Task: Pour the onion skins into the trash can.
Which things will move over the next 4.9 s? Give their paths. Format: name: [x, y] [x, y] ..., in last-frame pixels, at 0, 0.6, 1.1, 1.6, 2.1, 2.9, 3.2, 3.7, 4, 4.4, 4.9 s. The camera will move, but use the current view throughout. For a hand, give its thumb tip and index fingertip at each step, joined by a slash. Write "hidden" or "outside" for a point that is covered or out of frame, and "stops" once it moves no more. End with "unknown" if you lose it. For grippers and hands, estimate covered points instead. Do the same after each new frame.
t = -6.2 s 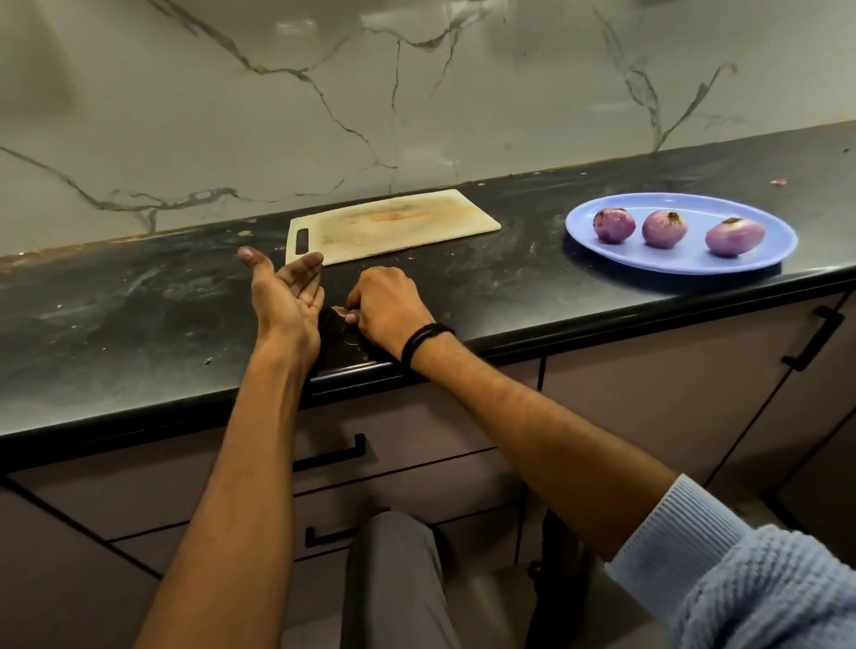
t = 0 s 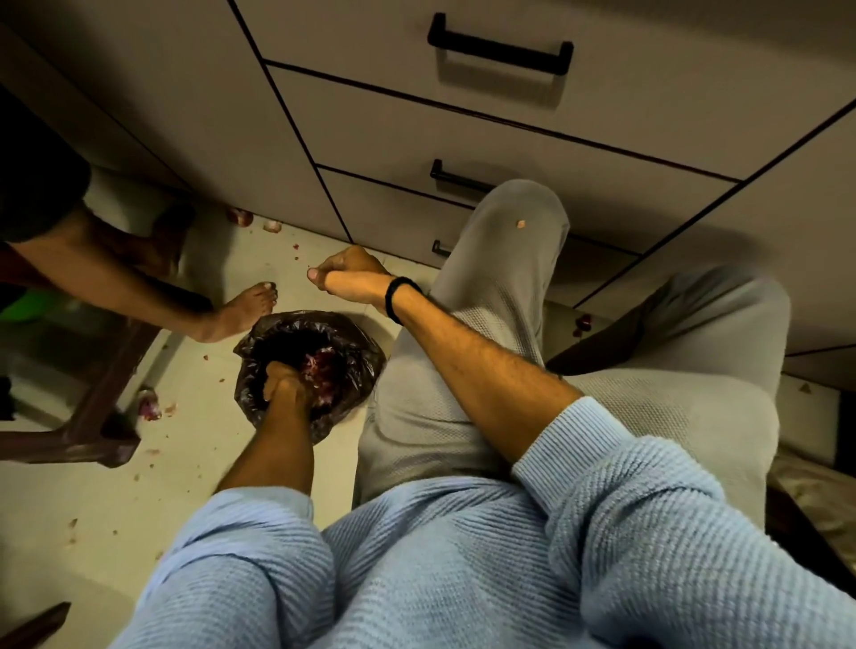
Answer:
right hand: [310, 273]/[325, 291] [349, 220]/[348, 218] [502, 8]/outside outside outside outside outside outside outside outside outside

